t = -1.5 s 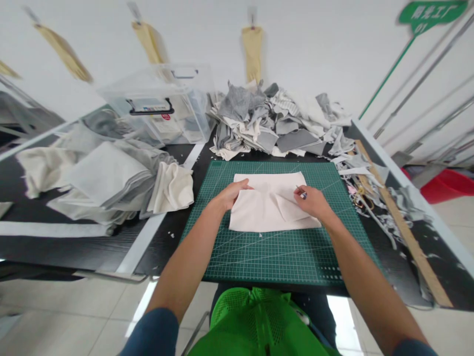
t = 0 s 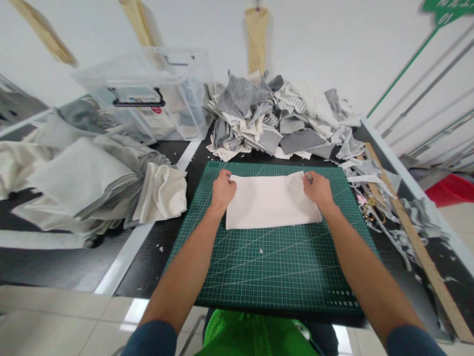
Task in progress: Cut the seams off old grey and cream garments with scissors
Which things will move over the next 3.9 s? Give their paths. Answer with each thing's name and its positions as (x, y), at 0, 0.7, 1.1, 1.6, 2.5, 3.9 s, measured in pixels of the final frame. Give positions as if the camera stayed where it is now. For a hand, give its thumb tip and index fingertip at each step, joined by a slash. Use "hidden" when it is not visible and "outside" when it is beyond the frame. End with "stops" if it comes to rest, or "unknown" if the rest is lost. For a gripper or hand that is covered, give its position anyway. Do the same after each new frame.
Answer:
cream fabric piece: (273, 201) (271, 199) (273, 197) (270, 200) (279, 198) (253, 201)
small thread snips: (309, 178) (305, 175) (314, 180) (302, 196) (311, 205) (270, 194)
left hand: (230, 183)/(231, 174) (230, 184)/(229, 185) (235, 180)/(234, 176) (237, 200)/(242, 189) (292, 199)/(289, 173) (237, 202)/(239, 181)
right hand: (305, 179)/(304, 180) (301, 179)/(304, 180) (310, 182)/(314, 178) (298, 197)/(295, 193) (305, 197)/(303, 193) (263, 198)/(264, 198)

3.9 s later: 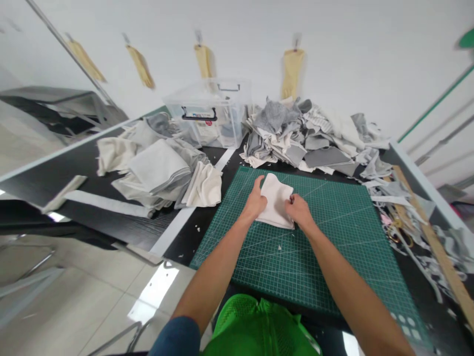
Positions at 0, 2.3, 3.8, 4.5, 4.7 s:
cream fabric piece: (276, 203) (213, 185) stops
dark grey fabric piece with white edge: (328, 159) (327, 157) (298, 204) (287, 209) (283, 218)
small thread snips: (292, 199) (332, 190) hidden (322, 214) (330, 211)
left hand: (263, 200)/(266, 183) (317, 163)/(319, 163) (275, 185)/(275, 188) (284, 211)/(288, 203) (289, 208)/(286, 211)
right hand: (286, 202)/(286, 202) (326, 188)/(330, 187) unknown

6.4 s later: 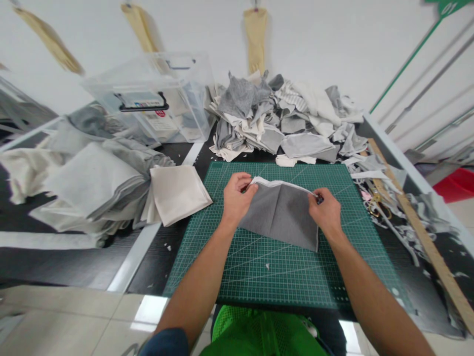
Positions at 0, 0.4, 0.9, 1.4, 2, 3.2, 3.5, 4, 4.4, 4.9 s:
dark grey fabric piece with white edge: (278, 213) (281, 214) (288, 218) (285, 219) stops
small thread snips: (318, 198) (320, 196) (311, 201) (295, 202) (291, 202) (302, 204) (295, 204) (297, 206) stops
left hand: (258, 186)/(250, 178) (262, 187)/(256, 177) (278, 195)/(268, 183) (281, 199)/(273, 186) (287, 202)/(277, 189) (284, 200)/(275, 186) (285, 201)/(277, 188) (285, 201)/(277, 188) (285, 205)/(278, 187) (285, 206)/(279, 187)
right hand: (310, 195)/(312, 196) (311, 195)/(316, 183) (303, 199)/(309, 179) (291, 207)/(291, 190) (291, 206)/(287, 197) (297, 203)/(294, 196) (292, 205)/(289, 199) stops

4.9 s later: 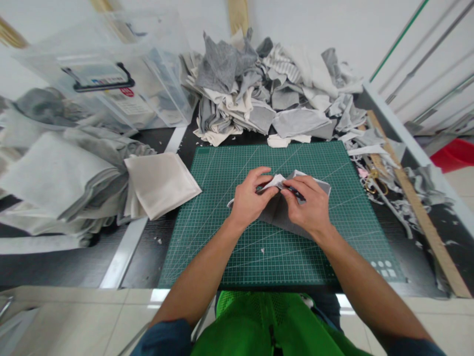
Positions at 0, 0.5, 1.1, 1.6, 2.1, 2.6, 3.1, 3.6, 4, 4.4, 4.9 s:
small thread snips: (292, 191) (293, 192) (304, 188) (290, 188) (304, 187) (287, 194) (285, 194) (284, 194) (285, 195) (285, 194) (307, 182)
left hand: (277, 190)/(269, 170) (277, 190)/(270, 171) (276, 188)/(267, 170) (277, 186)/(265, 169) (276, 187)/(267, 171) (270, 185)/(272, 188) (270, 185)/(274, 186) (271, 186)/(274, 186) (271, 185)/(273, 187) (271, 185)/(273, 187) (252, 178)/(256, 173)
right hand: (286, 191)/(283, 184) (286, 189)/(283, 184) (294, 185)/(292, 181) (285, 189)/(284, 182) (294, 185)/(295, 178) (283, 197)/(280, 186) (282, 196)/(277, 185) (282, 196)/(276, 188) (281, 195)/(276, 188) (282, 195)/(277, 190) (299, 182)/(300, 174)

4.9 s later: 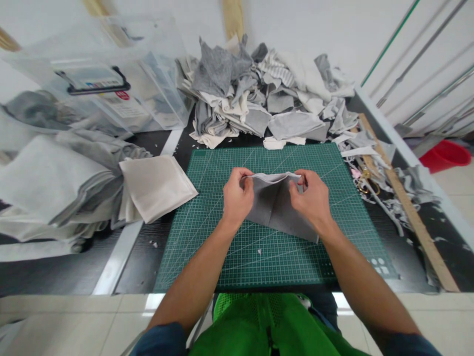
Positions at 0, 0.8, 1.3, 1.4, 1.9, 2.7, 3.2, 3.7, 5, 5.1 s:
dark grey fabric piece with white edge: (274, 205) (266, 207) (267, 209) (267, 209) (262, 208) (261, 208) (261, 209) (261, 209) (264, 200) (266, 199)
small thread snips: (302, 183) (298, 185) (298, 187) (297, 188) (284, 196) (280, 198) (286, 196) (286, 197) (306, 181) (308, 181)
left hand: (248, 180)/(252, 175) (279, 192)/(279, 174) (274, 189)/(276, 189) (273, 188)/(276, 189) (267, 186)/(275, 187) (262, 185)/(270, 187) (262, 185)/(266, 191) (263, 186)/(267, 192) (257, 185)/(261, 181) (261, 192)/(265, 187)
right hand: (295, 183)/(296, 175) (285, 188)/(290, 181) (285, 192)/(284, 188) (284, 193)/(282, 189) (280, 202)/(271, 182) (276, 203)/(273, 192) (278, 198)/(276, 191) (278, 198)/(276, 193) (297, 177)/(300, 185) (299, 176)/(304, 187)

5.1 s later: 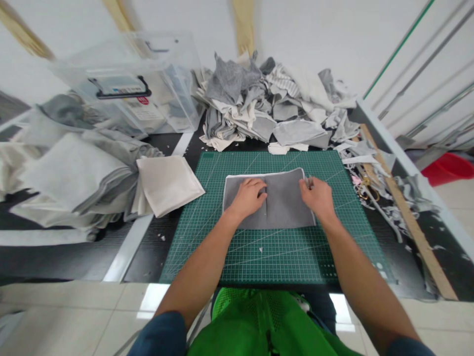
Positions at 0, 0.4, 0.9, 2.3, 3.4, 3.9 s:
dark grey fabric piece with white edge: (268, 201) (263, 198) (247, 199) (177, 186) stops
small thread snips: (309, 184) (298, 174) (273, 190) (248, 174) (295, 156) (297, 180)
small light grey fabric scrap: hidden hidden hidden hidden (283, 149) (269, 186)
left hand: (264, 193)/(267, 188) (260, 179)/(265, 183) (234, 181)/(230, 190) (221, 181)/(222, 176) (276, 148)/(287, 157) (254, 187)/(251, 177)
right hand: (300, 179)/(304, 190) (284, 170)/(286, 179) (267, 191)/(271, 196) (244, 175)/(243, 176) (296, 152)/(293, 144) (293, 181)/(293, 182)

